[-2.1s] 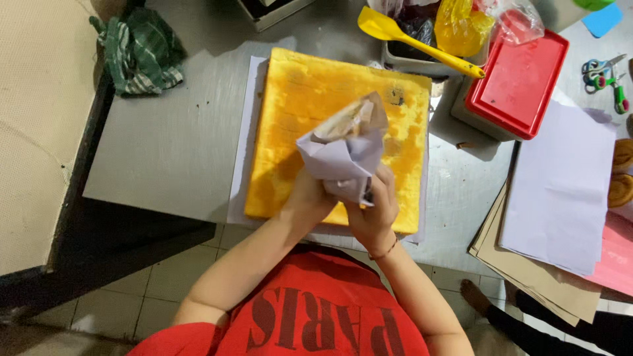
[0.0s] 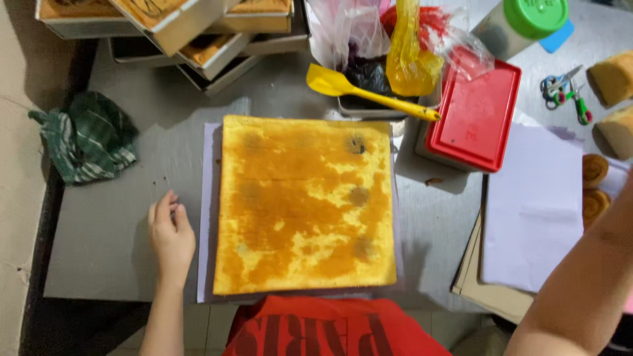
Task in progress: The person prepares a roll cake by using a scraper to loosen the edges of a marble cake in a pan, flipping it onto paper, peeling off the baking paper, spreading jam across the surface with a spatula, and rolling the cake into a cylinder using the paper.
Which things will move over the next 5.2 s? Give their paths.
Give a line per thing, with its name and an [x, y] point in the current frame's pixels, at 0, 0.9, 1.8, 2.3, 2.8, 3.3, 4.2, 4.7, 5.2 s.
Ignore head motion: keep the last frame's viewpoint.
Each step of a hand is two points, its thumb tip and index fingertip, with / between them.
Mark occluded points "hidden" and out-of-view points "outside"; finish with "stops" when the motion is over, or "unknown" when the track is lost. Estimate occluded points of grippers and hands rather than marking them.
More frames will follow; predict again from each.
square yellow sponge cake: [305, 205] [290, 207] [264, 209] stops
white paper sheet: [209, 210] [229, 135] [267, 296] stops
yellow jam piping bag: [412, 54] [412, 54] [412, 54] outside [434, 55] [313, 157] [299, 113] [317, 110] [366, 136]
left hand: [180, 213]/[172, 200] [205, 161]/[201, 162] [339, 134]/[328, 128] [389, 76]/[389, 19] unknown
right hand: [594, 124]/[604, 105] [383, 249]/[379, 248] [433, 53]/[431, 58] outside [559, 40]/outside [238, 202]/[269, 198] [239, 131]/[235, 111] [277, 107]/[289, 94] [331, 149]/[334, 139]

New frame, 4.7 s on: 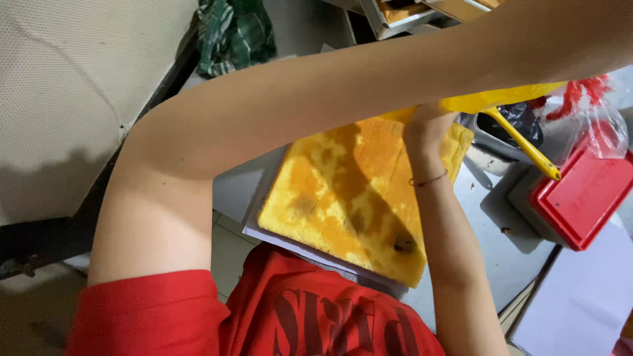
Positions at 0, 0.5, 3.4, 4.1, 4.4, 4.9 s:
yellow jam piping bag: [460, 103] [493, 150] [559, 107] stops
yellow spatula: [509, 131] [509, 131] [514, 113] [471, 171] [421, 161] [383, 89]
left hand: [568, 56]/[556, 54] outside/[613, 131] [514, 143]/[515, 149] [243, 227]/[245, 227] [262, 226]/[266, 236] [264, 226]/[271, 234]
right hand: [437, 81]/[455, 74] [467, 145]/[481, 137] outside/[611, 160] [469, 227]/[478, 211] [412, 221]/[422, 198] [406, 137]/[404, 124]

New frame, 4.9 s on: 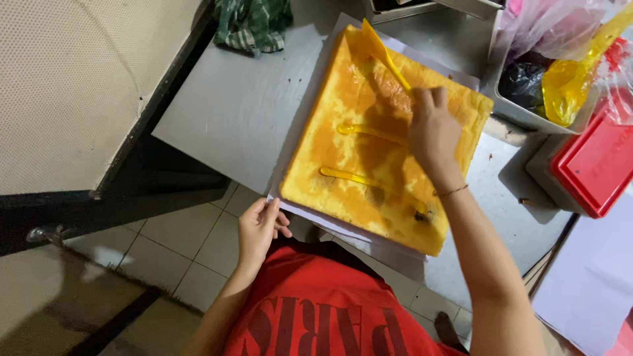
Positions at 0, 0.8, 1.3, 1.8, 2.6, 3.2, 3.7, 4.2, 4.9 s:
yellow spatula: [393, 69] [357, 153] [349, 200] [422, 84] [370, 161] [386, 173] [416, 133] [380, 215] [432, 142]
left hand: [277, 207]/[283, 215] [275, 205]/[276, 219] [284, 202]/[283, 222] [271, 195]/[278, 217] [303, 211]/[302, 225] [302, 214]/[305, 224] [314, 218]/[312, 235] [314, 218]/[312, 232] [327, 226]/[330, 240]
right hand: [416, 117]/[414, 103] [405, 172]/[390, 166] [384, 229]/[373, 223] [448, 126]/[447, 116] [415, 189]/[402, 177] [424, 207]/[417, 207] [454, 158]/[443, 152] [421, 238]/[412, 234] [467, 167]/[460, 161]

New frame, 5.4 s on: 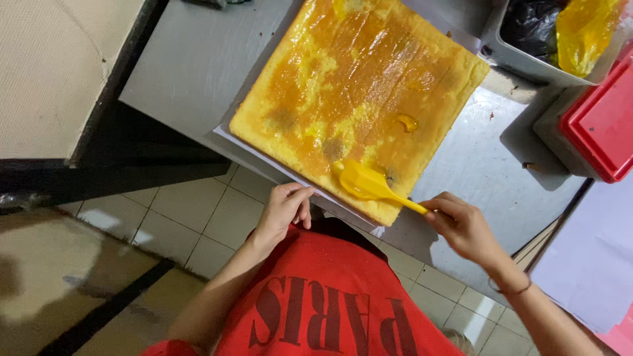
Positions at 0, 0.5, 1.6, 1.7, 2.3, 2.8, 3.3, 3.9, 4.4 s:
square yellow sponge cake: [359, 96] [359, 96] [359, 96] [359, 96] [359, 96] [359, 96] [359, 96] [382, 102] [383, 105]
white paper sheet: [297, 178] [297, 178] [297, 178] [297, 178] [297, 178] [297, 178] [297, 178] [349, 201] [355, 208]
yellow spatula: [388, 194] [483, 92] [486, 88] [471, 110] [437, 149] [400, 222] [404, 167] [473, 159] [372, 193]
left hand: [314, 193]/[316, 206] [318, 196]/[316, 217] [321, 199]/[317, 215] [321, 199]/[319, 215] [322, 199]/[315, 215] [321, 200]/[316, 214] [321, 201]/[315, 216] [385, 215]/[394, 218] [269, 208]/[274, 210]
right hand: [430, 217]/[421, 212] [527, 122]/[517, 114] [533, 112]/[522, 106] [525, 125]/[510, 122] [485, 170]/[474, 165] [442, 241]/[431, 235] [448, 198]/[435, 187] [486, 204]/[484, 196] [396, 238]/[393, 230]

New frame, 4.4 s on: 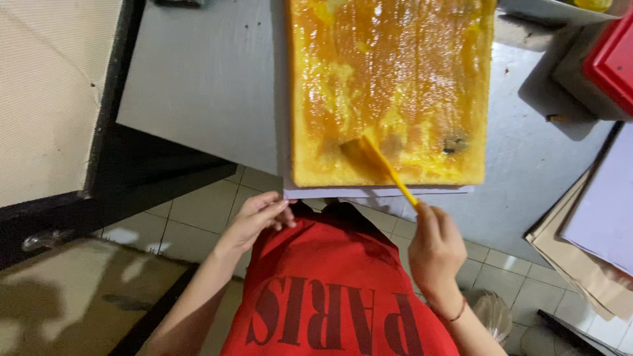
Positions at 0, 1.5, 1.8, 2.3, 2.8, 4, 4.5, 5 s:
yellow spatula: [392, 175] [501, 69] [457, 63] [450, 40] [399, 30] [345, 96] [338, 164] [367, 143]
left hand: [288, 207]/[294, 208] [295, 193]/[294, 202] [295, 192]/[293, 204] [294, 192]/[293, 205] [296, 192]/[294, 205] [289, 178]/[296, 191] [289, 180]/[293, 189] [311, 187]/[320, 189]
right hand: [423, 218]/[419, 210] [488, 126]/[498, 110] [438, 122]/[455, 103] [446, 101]/[447, 88] [400, 92]/[407, 65] [404, 113]/[382, 101] [385, 177]/[369, 172] [421, 160]/[405, 153]

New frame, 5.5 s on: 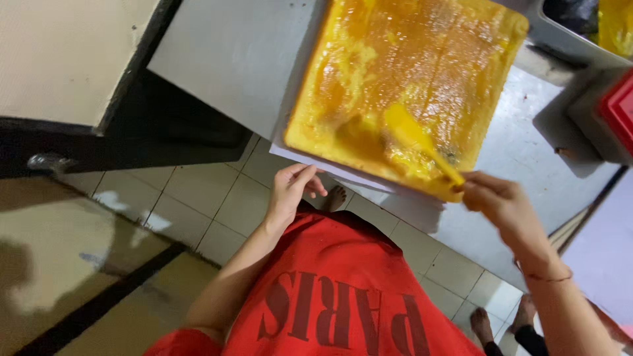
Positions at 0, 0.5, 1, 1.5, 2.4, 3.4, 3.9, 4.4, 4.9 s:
square yellow sponge cake: [405, 81] [405, 81] [405, 81] [405, 81] [409, 84] [407, 75] [407, 73] [409, 68] [425, 26]
white paper sheet: [354, 177] [354, 177] [354, 177] [354, 177] [369, 176] [379, 150] [390, 154] [381, 147] [416, 72]
yellow spatula: [427, 148] [429, 194] [472, 176] outside hidden hidden hidden outside outside
left hand: [316, 171]/[325, 178] [334, 172]/[333, 186] [333, 171]/[333, 188] [336, 177]/[326, 203] [354, 192]/[355, 178] [363, 138]/[355, 136] [363, 138]/[349, 135] [314, 125]/[304, 124] [347, 27]/[340, 22]
right hand: [464, 193]/[453, 190] [466, 216]/[461, 209] [496, 214]/[489, 205] outside [403, 185]/[398, 186] [422, 168]/[430, 173] [441, 179]/[460, 185] [449, 164]/[464, 175] [492, 81]/[510, 84]

